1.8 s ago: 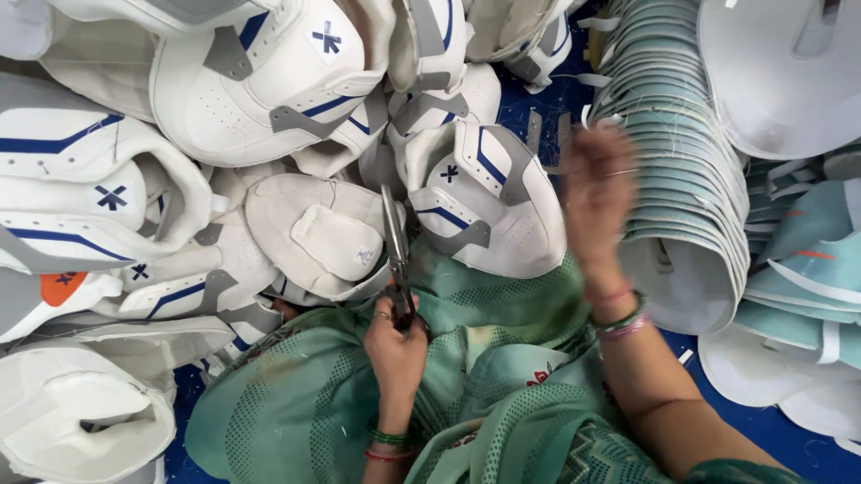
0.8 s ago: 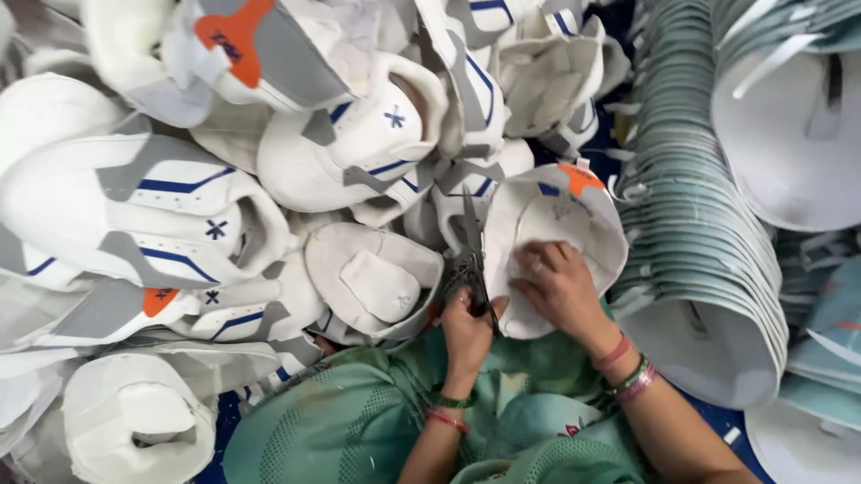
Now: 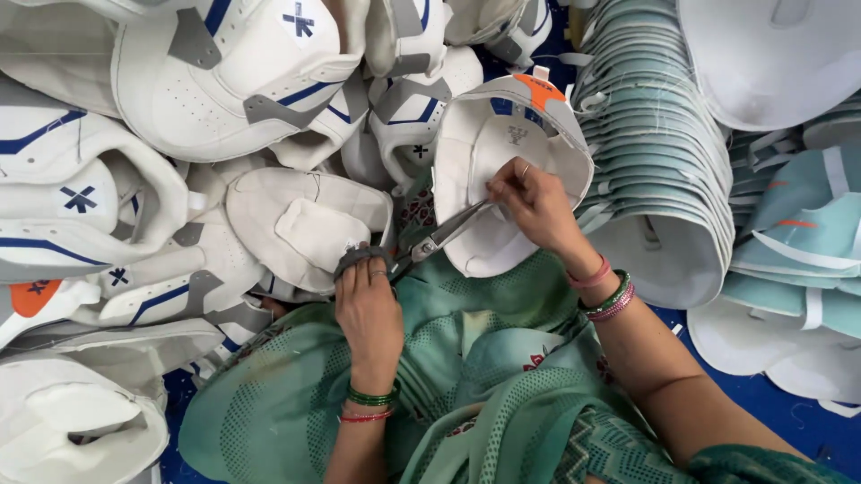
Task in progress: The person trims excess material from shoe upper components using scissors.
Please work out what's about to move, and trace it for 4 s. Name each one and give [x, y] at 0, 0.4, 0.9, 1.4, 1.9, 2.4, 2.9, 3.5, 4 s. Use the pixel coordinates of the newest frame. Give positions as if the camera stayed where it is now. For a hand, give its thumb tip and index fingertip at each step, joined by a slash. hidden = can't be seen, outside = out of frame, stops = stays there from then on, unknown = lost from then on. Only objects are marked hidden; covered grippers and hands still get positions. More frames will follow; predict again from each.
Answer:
metal scissors: [422, 250] [427, 250] [428, 250] [424, 255] [434, 262] [440, 282] [446, 276] [455, 265] [410, 181]
left hand: [381, 286]/[377, 257] [382, 294]/[378, 262] [383, 292]/[384, 266] [383, 304]/[378, 274] [392, 297]/[390, 271] [409, 336]/[394, 305] [423, 323]/[409, 302] [424, 317]/[416, 297] [455, 197]/[434, 189]
right hand: [498, 181]/[500, 185] [499, 181]/[498, 184] [497, 184]/[499, 186] [529, 228]/[513, 208] [512, 203]/[513, 200] [509, 199]/[509, 197] [508, 191]/[511, 191] [510, 190]/[512, 188] [550, 317]/[543, 309]

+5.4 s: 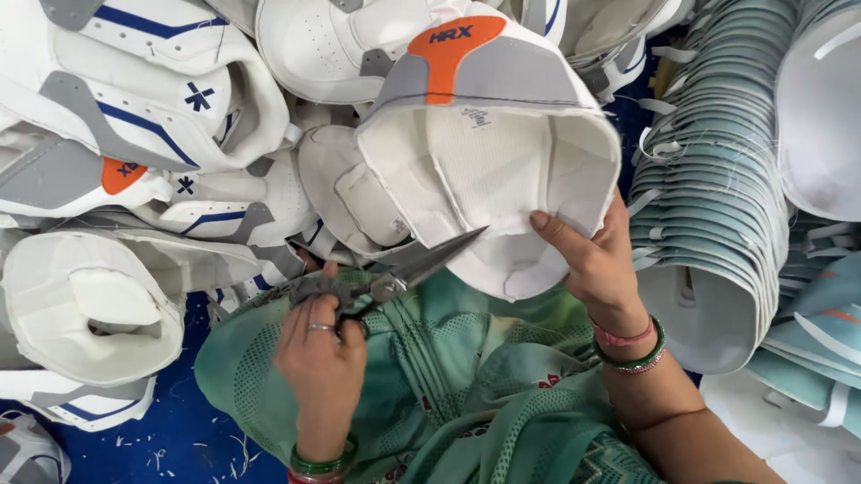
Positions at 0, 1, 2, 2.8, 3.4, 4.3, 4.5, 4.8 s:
metal scissors: [387, 285] [366, 265] [450, 289] [421, 294] [389, 290] [415, 287] [456, 277] [453, 288]
white and grey shoe upper with orange heel: [491, 155] [478, 148] [487, 137] [478, 141] [492, 127] [582, 163] [592, 171] [582, 172]
left hand: [343, 317]/[338, 291] [397, 301]/[368, 282] [403, 333]/[398, 302] [395, 331]/[387, 305] [395, 339]/[382, 311] [424, 334]/[397, 287] [438, 339]/[414, 288] [430, 351]/[426, 312]
right hand: [535, 221]/[550, 170] [592, 181]/[550, 136] [604, 180]/[566, 130] [591, 184]/[549, 138] [610, 151]/[576, 94] [582, 213]/[584, 166] [557, 246]/[564, 218] [548, 252]/[550, 224]

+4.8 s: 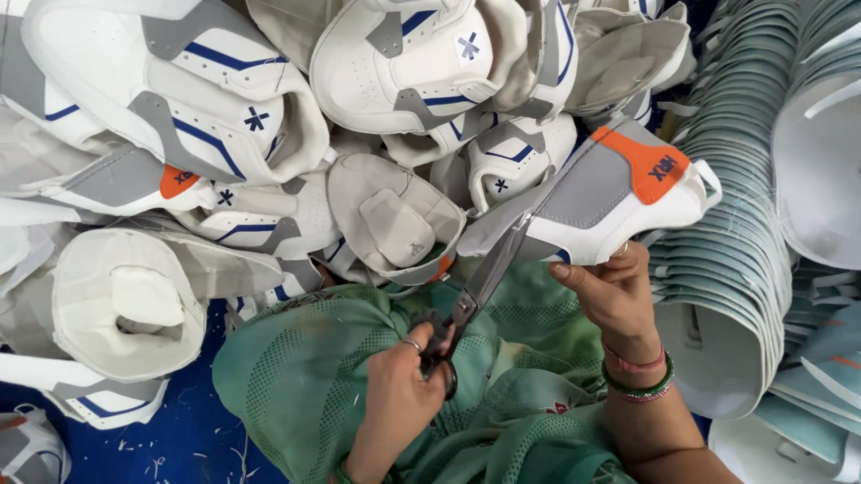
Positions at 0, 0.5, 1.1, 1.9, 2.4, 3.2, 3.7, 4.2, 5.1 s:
metal scissors: [467, 304] [426, 329] outside [429, 323] [497, 267] [465, 251] [487, 240] [459, 221] [484, 246]
white and grey shoe upper with orange heel: [592, 199] [498, 247] hidden hidden hidden hidden hidden hidden hidden
white and grey shoe upper with orange heel: [394, 221] [394, 221] [394, 221] [577, 227] [618, 262] [567, 194] [567, 195] [570, 195] [558, 193]
left hand: [442, 362]/[440, 325] [452, 356]/[422, 330] outside [454, 360]/[440, 330] [551, 291]/[536, 276] [456, 285]/[442, 249] [439, 252]/[449, 226] [436, 252]/[438, 228] [435, 263]/[442, 244]
right hand: [559, 272]/[562, 245] [518, 281]/[513, 263] unknown

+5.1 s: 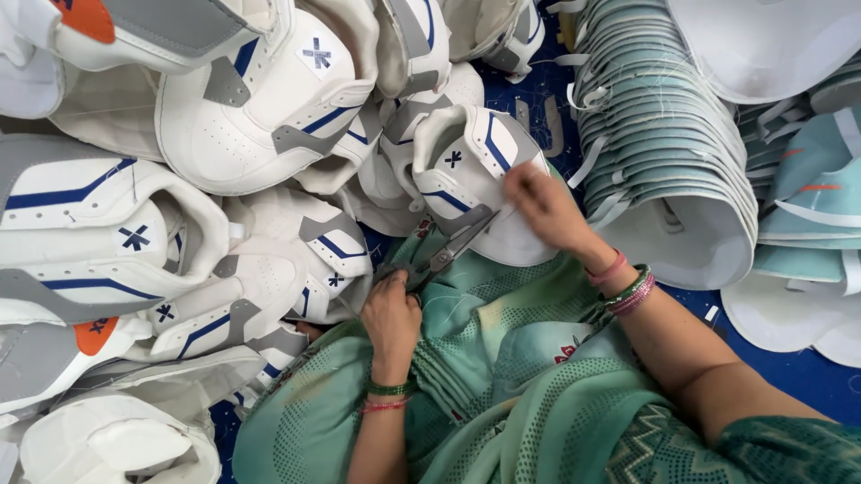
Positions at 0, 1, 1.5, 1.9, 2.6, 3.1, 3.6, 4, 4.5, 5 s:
metal scissors: [441, 257] [388, 251] [417, 255] [399, 271] [449, 230] [416, 249] [441, 253] [397, 251] [429, 250] [430, 246]
white and grey shoe upper with orange heel: [484, 181] [493, 183] [495, 183] [499, 182] [501, 176] [499, 173] [498, 174] [495, 172] [492, 176] [502, 173]
left hand: [403, 296]/[401, 274] [391, 293]/[382, 273] [407, 294]/[401, 272] [439, 284]/[411, 270] [479, 249]/[461, 251] [410, 284]/[391, 259] [408, 293]/[402, 270] [397, 293]/[383, 269] [401, 291]/[391, 267] [396, 287]/[392, 264]
right hand: [508, 201]/[510, 197] [526, 191]/[514, 178] [575, 131]/[586, 110] [495, 211]/[495, 162] [519, 211]/[505, 188] [498, 186]/[495, 182] [501, 175]/[499, 177] [489, 219]/[483, 191] [493, 196]/[494, 189] [501, 185]/[508, 184]

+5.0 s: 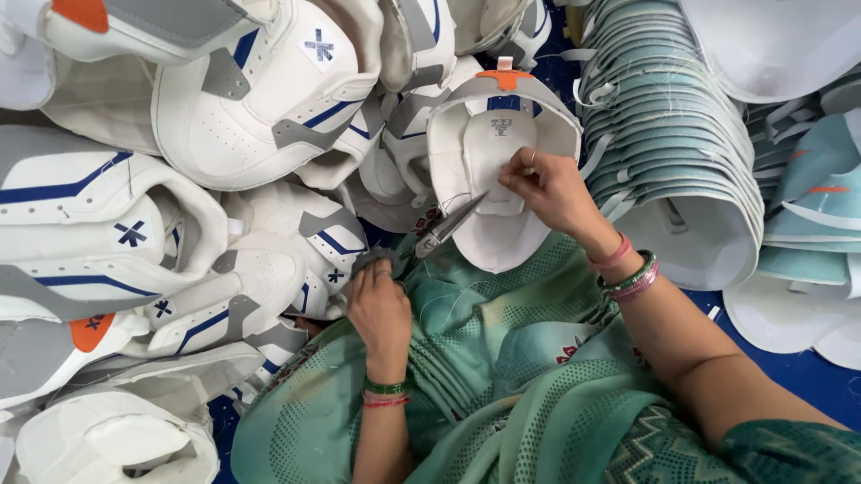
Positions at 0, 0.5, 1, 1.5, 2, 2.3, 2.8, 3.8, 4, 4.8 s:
metal scissors: [428, 243] [443, 249] [387, 215] [338, 255] [359, 284] [393, 350] [342, 342] outside outside [403, 272]
white and grey shoe upper with orange heel: [502, 169] [500, 169] [480, 184] [451, 205] [359, 227] [406, 157] [410, 140] hidden hidden hidden
white and grey shoe upper with orange heel: [265, 94] [265, 94] [265, 94] [265, 94] [265, 94] [265, 94] [265, 94] [265, 94] [265, 94] [520, 36]
left hand: [393, 285]/[389, 261] [405, 284]/[401, 262] [443, 238]/[427, 228] [416, 288]/[393, 279] [350, 319]/[304, 310] [422, 379]/[397, 369] [355, 390]/[330, 378] unknown
right hand: [501, 182]/[508, 180] [508, 176]/[512, 181] [547, 285]/[531, 274] [543, 195]/[509, 161] [457, 194]/[409, 182] [497, 137]/[453, 110] [498, 106]/[424, 90] [377, 154]/[345, 125] outside [644, 86]/[613, 122]

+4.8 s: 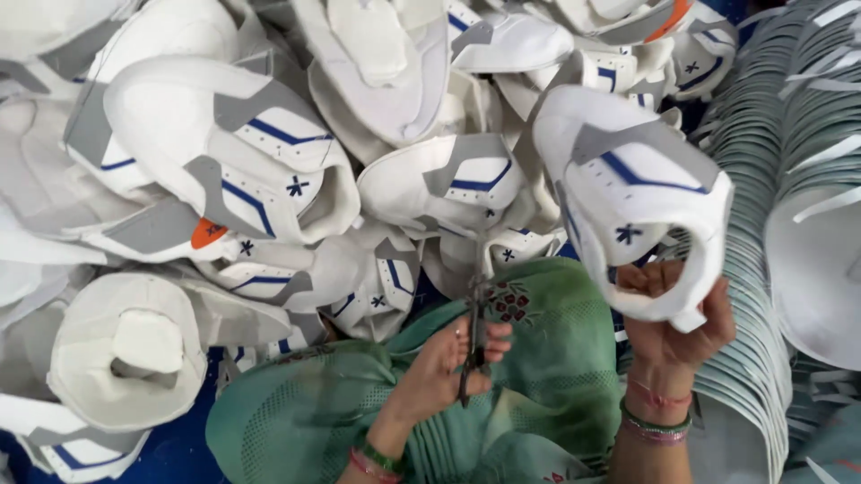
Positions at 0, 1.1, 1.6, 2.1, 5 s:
metal scissors: [476, 316] [505, 283] [587, 319] [497, 339] hidden
white and grey shoe upper with orange heel: [635, 202] [744, 374] [703, 394] [649, 421] hidden
left hand: [489, 374]/[500, 326] [530, 354]/[519, 308] [584, 378]/[598, 360] [538, 416]/[523, 325] unknown
right hand: [731, 281]/[697, 294] outside/[780, 476] unknown

